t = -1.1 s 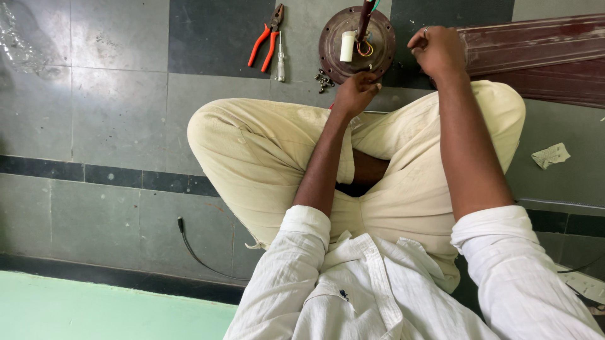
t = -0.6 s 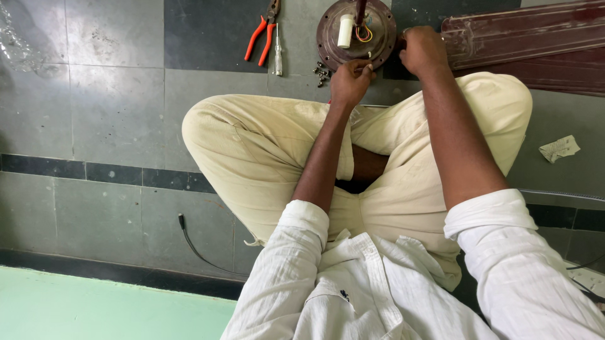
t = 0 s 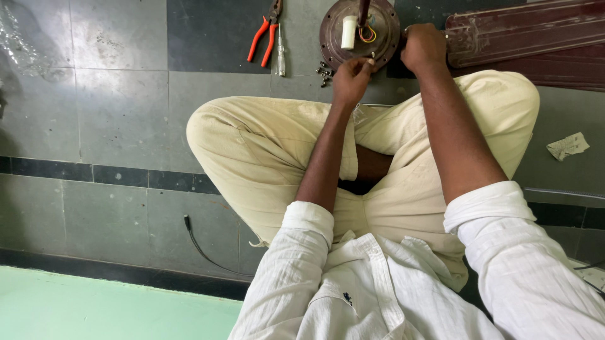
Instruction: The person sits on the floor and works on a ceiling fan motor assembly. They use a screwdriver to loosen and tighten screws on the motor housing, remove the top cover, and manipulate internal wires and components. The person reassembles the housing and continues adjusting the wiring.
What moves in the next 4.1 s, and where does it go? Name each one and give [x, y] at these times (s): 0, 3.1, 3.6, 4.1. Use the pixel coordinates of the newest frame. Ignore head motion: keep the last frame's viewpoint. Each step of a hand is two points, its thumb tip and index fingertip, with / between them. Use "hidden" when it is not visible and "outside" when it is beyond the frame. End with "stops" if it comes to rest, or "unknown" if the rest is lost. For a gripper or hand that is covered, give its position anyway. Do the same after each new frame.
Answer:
maroon fan motor top cover with stator, capacitor and downrod: [359, 35] hidden hidden [414, 26]
left hand: [372, 60]/[371, 61] [343, 69]/[343, 66] [340, 67]/[341, 65] [340, 40]/[357, 33]

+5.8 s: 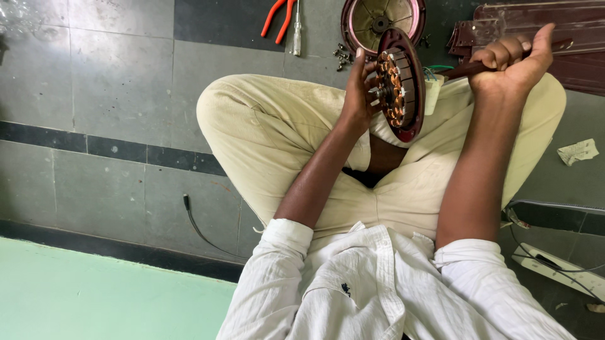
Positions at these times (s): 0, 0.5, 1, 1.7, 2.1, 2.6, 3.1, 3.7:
maroon fan motor top cover with stator, capacitor and downrod: [401, 85] [382, 78] stops
left hand: [360, 56]/[379, 64] [351, 69]/[387, 88] [356, 59]/[381, 74] [364, 59]/[381, 67] stops
right hand: [558, 27]/[526, 59] [547, 24]/[510, 49] [535, 25]/[505, 46] [524, 22]/[499, 40] [523, 21]/[498, 39] stops

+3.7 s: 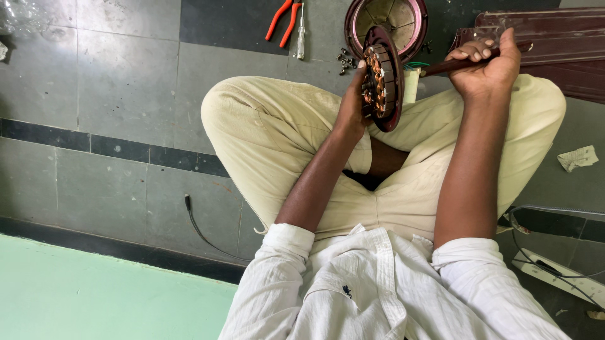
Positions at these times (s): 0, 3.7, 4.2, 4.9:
maroon fan motor top cover with stator, capacitor and downrod: [383, 78] hidden [386, 25] [386, 25]
left hand: [363, 64]/[383, 75] [401, 108]/[390, 94] [403, 110]/[391, 95] [402, 113]/[392, 99]

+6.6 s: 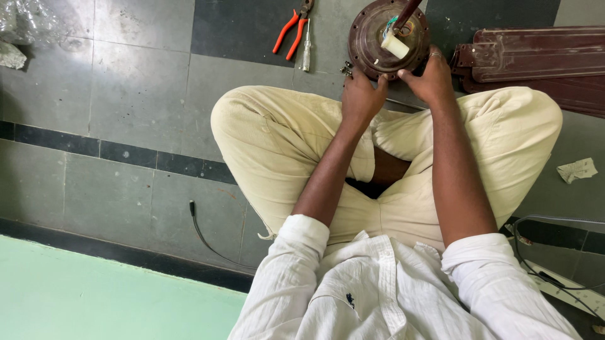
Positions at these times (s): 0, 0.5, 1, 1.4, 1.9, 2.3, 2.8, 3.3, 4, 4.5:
maroon fan motor top cover with stator, capacitor and downrod: [389, 39] [389, 34] [388, 35] [389, 36] [388, 36] [392, 38] [393, 38] [420, 43] [452, 50] [465, 52]
left hand: [384, 78]/[361, 72] [380, 65]/[357, 57] [376, 64]/[345, 51] [369, 68]/[347, 48] [369, 52]/[345, 42] [356, 47]/[354, 45] [352, 51]/[359, 50] [355, 54]/[356, 44] [359, 58]/[340, 49] [376, 79]/[378, 76]
right hand: [402, 70]/[432, 43] [413, 64]/[433, 38] [418, 61]/[434, 33] [418, 60]/[435, 31] outside outside outside unknown

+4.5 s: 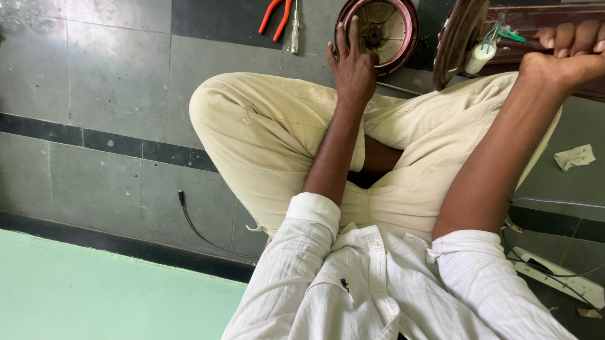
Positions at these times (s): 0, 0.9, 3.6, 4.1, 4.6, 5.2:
maroon fan motor top cover with stator, capacitor and downrod: [461, 38] [460, 39] [440, 23] [406, 35] [398, 35] [386, 33]
pink-edged metal rotor ring: [378, 31] [369, 13] outside stops
left hand: [368, 67]/[371, 64] [373, 38]/[373, 21] outside [393, 14]/[395, 5] [388, 17]/[392, 6] [377, 12]/outside
right hand: outside/[594, 53] outside/[588, 56] [598, 15]/[572, 36] outside outside [391, 36]/[400, 15]

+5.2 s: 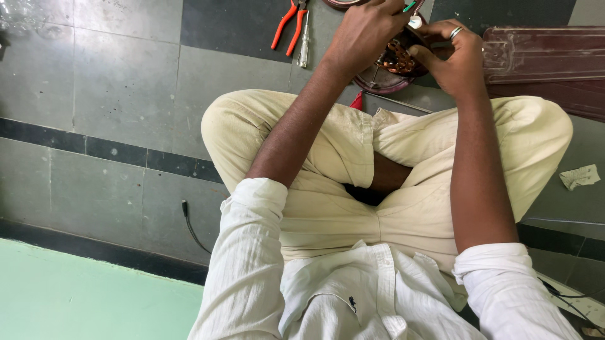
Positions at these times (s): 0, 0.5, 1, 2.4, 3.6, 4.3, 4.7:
maroon fan motor top cover with stator, capacitor and downrod: [405, 49] [412, 45] [397, 28] [384, 34] [400, 27] [407, 37] [402, 36]
clear-handled tester screwdriver: [304, 42] [304, 42] [308, 13] [300, 20] [418, 43] [420, 58] [426, 54]
left hand: [396, 28]/[410, 7] [400, 39]/[411, 24] [339, 51]/[322, 34] [305, 43]/[303, 38] [422, 69]/[415, 64] outside outside

